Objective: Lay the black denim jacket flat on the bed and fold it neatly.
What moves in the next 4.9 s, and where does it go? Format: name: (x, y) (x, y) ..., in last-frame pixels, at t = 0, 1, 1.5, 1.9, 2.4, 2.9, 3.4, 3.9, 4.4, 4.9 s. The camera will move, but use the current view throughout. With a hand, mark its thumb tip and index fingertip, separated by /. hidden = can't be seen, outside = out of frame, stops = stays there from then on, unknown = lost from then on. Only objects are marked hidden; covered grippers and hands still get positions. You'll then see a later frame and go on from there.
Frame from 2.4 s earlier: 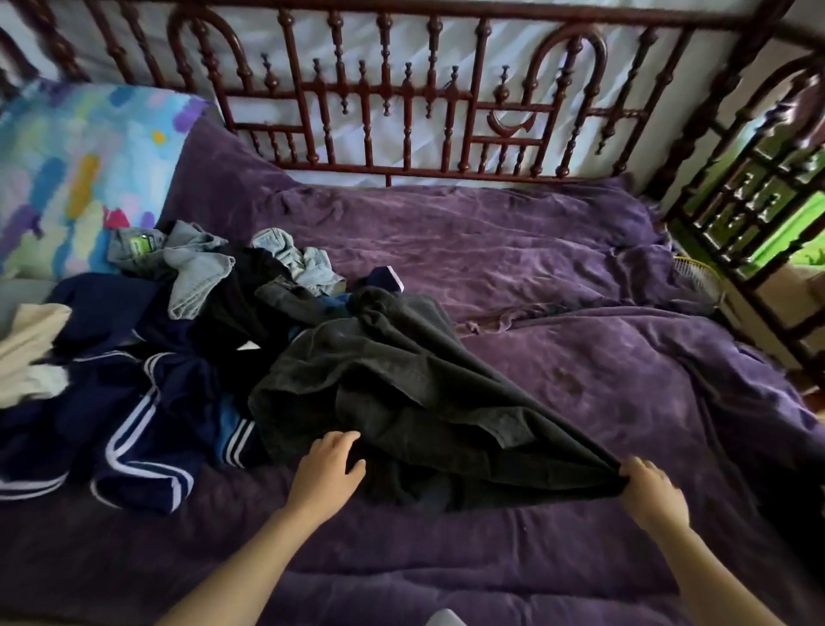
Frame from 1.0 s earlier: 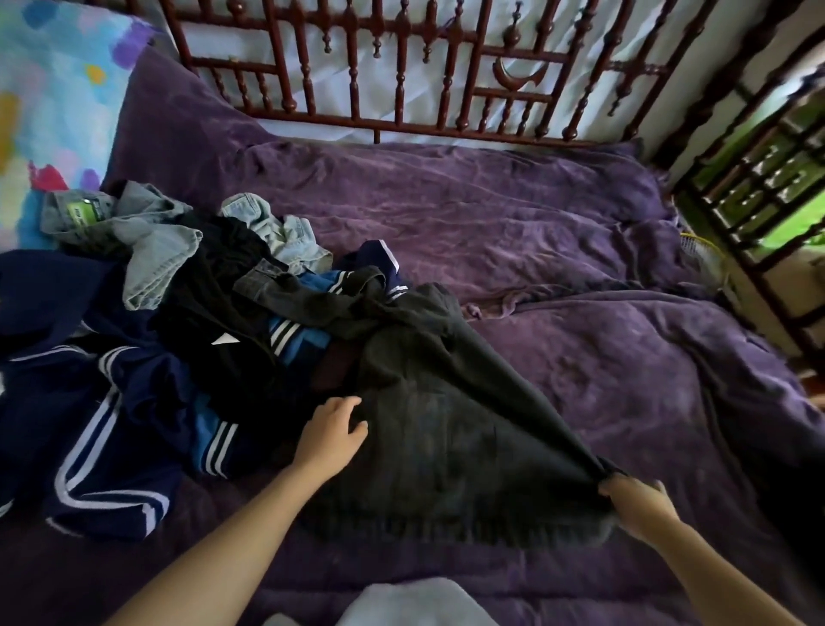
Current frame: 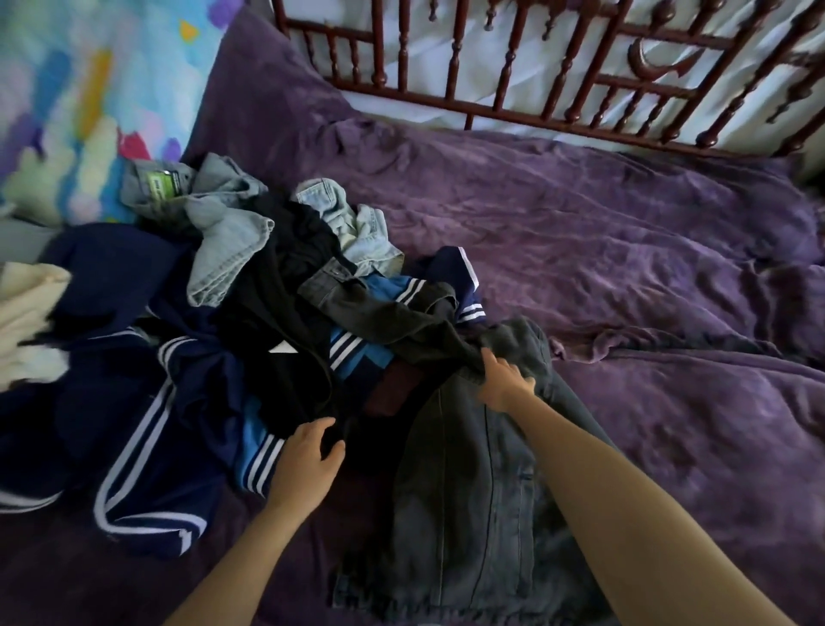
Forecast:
black denim jacket: (470, 478) (480, 482) (467, 488) (551, 511) (583, 547) (591, 561) (614, 565) (586, 546) (586, 548) (664, 532)
left hand: (340, 436)/(331, 413) (343, 428)/(337, 406) (370, 423)/(362, 404) (478, 478)/(470, 451) (549, 590)/(523, 511) outside (582, 567)/(567, 510) (571, 543)/(551, 568) (490, 435)/(476, 417) (312, 359)/(305, 326)
right hand: (481, 386)/(485, 346) (461, 426)/(465, 375) (513, 401)/(507, 371) outside (697, 526)/(701, 498) (804, 558)/(781, 529) (656, 474)/(655, 446) (572, 428)/(579, 399) (616, 420)/(617, 424) outside

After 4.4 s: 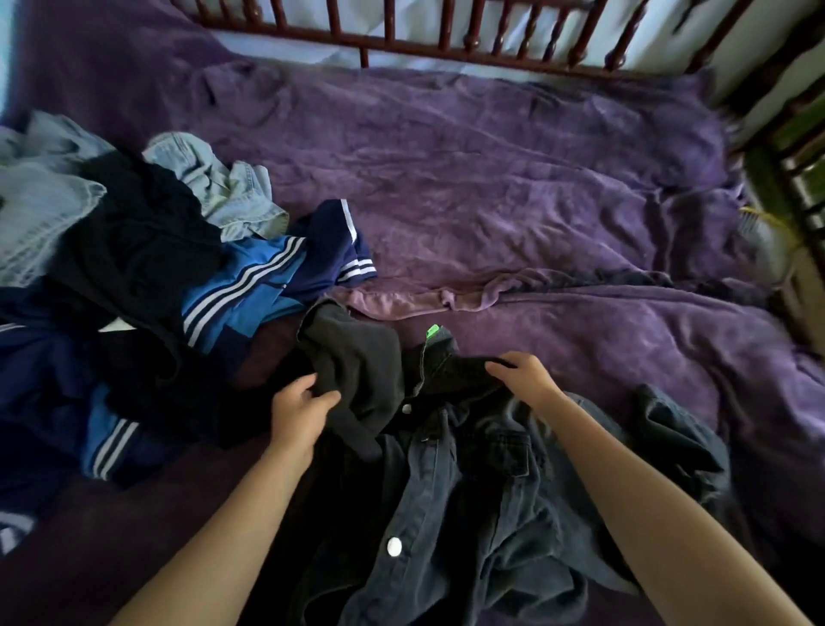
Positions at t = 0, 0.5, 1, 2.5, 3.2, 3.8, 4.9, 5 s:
black denim jacket: (438, 497) (382, 486) (415, 570) outside hidden hidden hidden hidden
left hand: (336, 395)/(327, 378) outside (73, 416)/outside unknown
right hand: (484, 365)/(489, 369) (782, 209)/(815, 191) unknown

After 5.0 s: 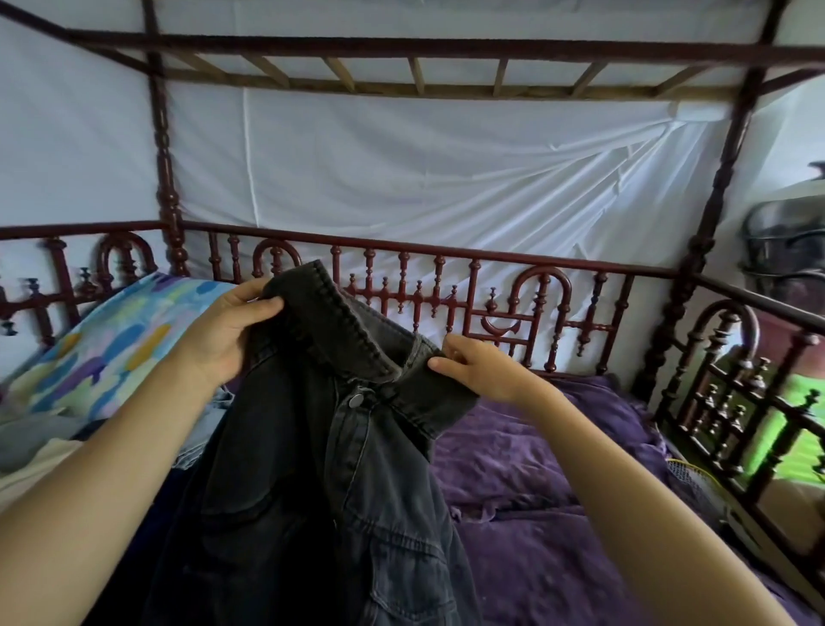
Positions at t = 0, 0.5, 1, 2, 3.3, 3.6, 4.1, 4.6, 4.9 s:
black denim jacket: (329, 497) (390, 477) (430, 442) (432, 554) (438, 540) (438, 556) (439, 552) outside outside
left hand: (287, 299)/(291, 289) (341, 284)/(342, 272) (388, 275)/(377, 271) (343, 619)/(291, 620) (187, 515)/(194, 496) outside/(333, 615) (364, 567)/(364, 568) outside outside
right hand: (424, 362)/(445, 370) (517, 320)/(527, 324) (519, 299)/(529, 310) (578, 608)/(585, 608) outside outside outside outside outside

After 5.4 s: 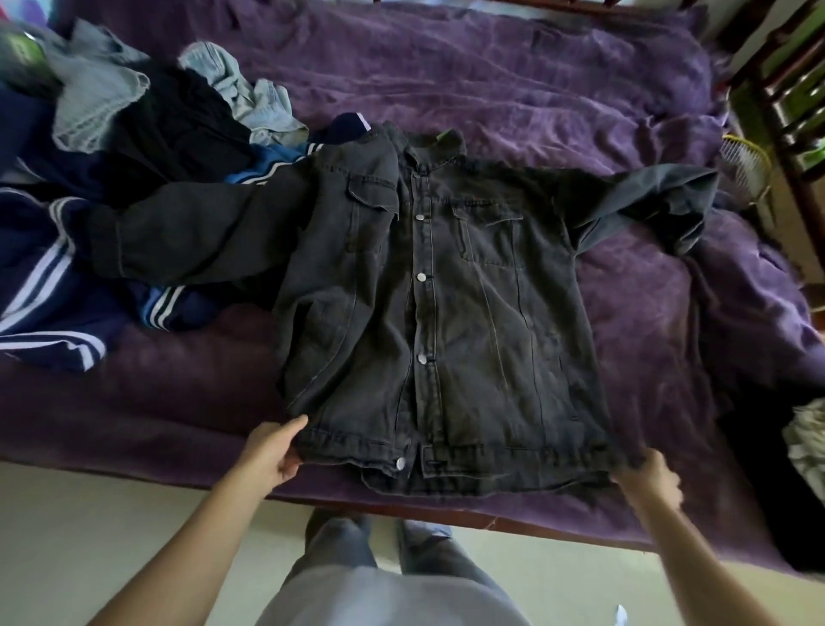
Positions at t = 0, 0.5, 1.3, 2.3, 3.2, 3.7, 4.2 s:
black denim jacket: (425, 316) (428, 311) (422, 304) (413, 320) (425, 318) (433, 326) (443, 299)
left hand: (307, 417)/(306, 430) (360, 414)/(363, 397) (282, 401)/(256, 418) (188, 485)/(188, 464) (289, 458)/(285, 458) (299, 473)/(302, 472) (433, 278)/(431, 286)
right hand: (610, 479)/(630, 464) (424, 415)/(416, 400) (446, 328)/(440, 352) (371, 477)/(376, 450) (586, 458)/(598, 454) (591, 465)/(623, 438) (629, 231)/(627, 245)

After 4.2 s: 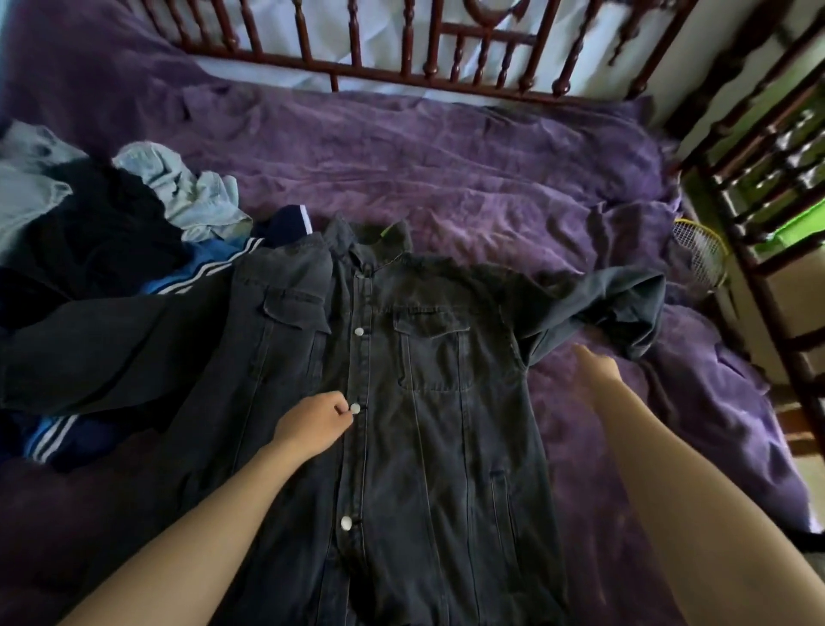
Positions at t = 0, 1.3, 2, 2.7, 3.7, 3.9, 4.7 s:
black denim jacket: (361, 432) (365, 413) (346, 426) (348, 421) (355, 424) (354, 428) (363, 417)
left hand: (349, 408)/(349, 416) (428, 361)/(473, 387) (357, 432)/(381, 473) (271, 503)/(278, 506) (233, 510)/(232, 519) (181, 527)/(191, 523) (162, 471)/(148, 456)
right hand: (570, 346)/(569, 360) (466, 440)/(442, 423) (404, 433)/(438, 404) (359, 444)/(348, 430) (489, 386)/(482, 370) (495, 397)/(486, 378) (342, 524)/(331, 490)

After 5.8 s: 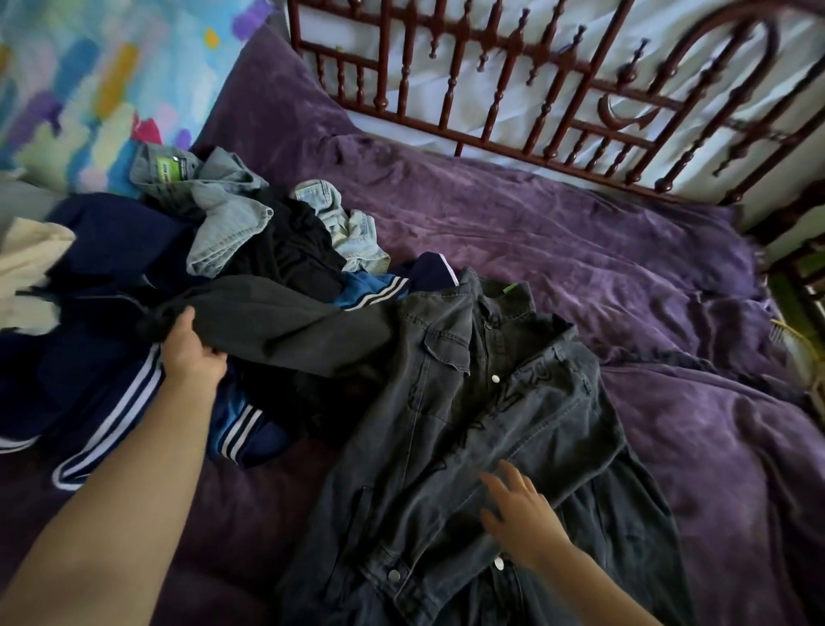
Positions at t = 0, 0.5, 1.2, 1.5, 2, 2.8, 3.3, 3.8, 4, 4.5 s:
black denim jacket: (483, 458) (491, 474) (472, 474) (466, 478) (488, 473) (485, 459) (478, 462) (479, 455) stops
left hand: (197, 304)/(211, 301) (268, 213)/(288, 193) (397, 581)/(397, 584) (392, 526)/(389, 523) (425, 345)/(420, 330) (399, 275)/(405, 277) (391, 394)/(375, 361) (375, 396)/(380, 357) (398, 426)/(407, 400) (423, 337)/(415, 314)
right hand: (478, 504)/(474, 462) (516, 496)/(511, 456) (557, 614)/(566, 610) (513, 595)/(525, 579) (606, 529)/(601, 495) (593, 550)/(598, 516) (541, 530)/(551, 521) (521, 522)/(537, 483) (521, 504)/(545, 495) (552, 419)/(574, 408)

